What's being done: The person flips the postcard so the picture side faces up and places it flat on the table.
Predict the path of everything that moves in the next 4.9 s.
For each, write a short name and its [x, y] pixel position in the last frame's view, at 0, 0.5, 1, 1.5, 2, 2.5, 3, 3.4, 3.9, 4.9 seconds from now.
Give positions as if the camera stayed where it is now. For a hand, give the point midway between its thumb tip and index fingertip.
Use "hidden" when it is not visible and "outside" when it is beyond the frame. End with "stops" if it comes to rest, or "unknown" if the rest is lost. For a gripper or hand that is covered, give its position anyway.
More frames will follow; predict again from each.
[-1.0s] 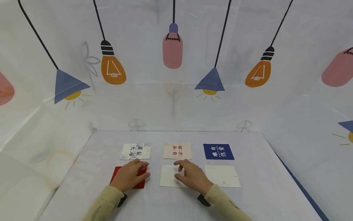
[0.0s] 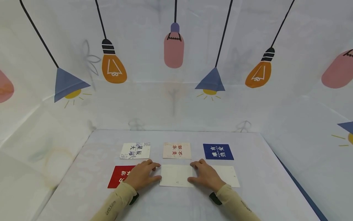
left hand: [160, 176] [161, 172] [164, 171] [164, 174] [164, 177] [163, 176] [165, 174] [165, 180] [164, 183] [179, 175]
right hand: [190, 176] [190, 175] [191, 175] [192, 174] [192, 175] [191, 175] [192, 174] [190, 180] [189, 182] [198, 175]

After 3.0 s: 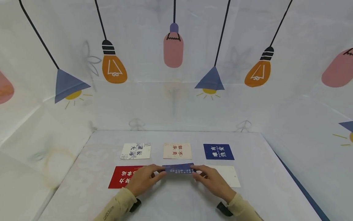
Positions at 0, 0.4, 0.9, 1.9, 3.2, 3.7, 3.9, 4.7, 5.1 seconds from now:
blue postcard with small white text: [178, 168] [178, 172] [177, 174] stops
left hand: [165, 174] [165, 179] [165, 183] [179, 175] [213, 176] [213, 177] [213, 177] [209, 168] [213, 171]
right hand: [192, 173] [191, 179] [190, 182] [198, 175] [233, 169] [235, 176] [234, 176] [235, 175] [237, 174]

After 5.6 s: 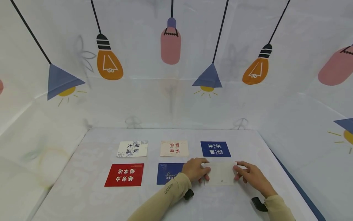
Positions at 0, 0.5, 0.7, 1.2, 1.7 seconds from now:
left hand: [212, 169] [214, 167] [214, 168] [216, 172] [219, 182]
right hand: [237, 167] [236, 169] [237, 168] [238, 169] [241, 180]

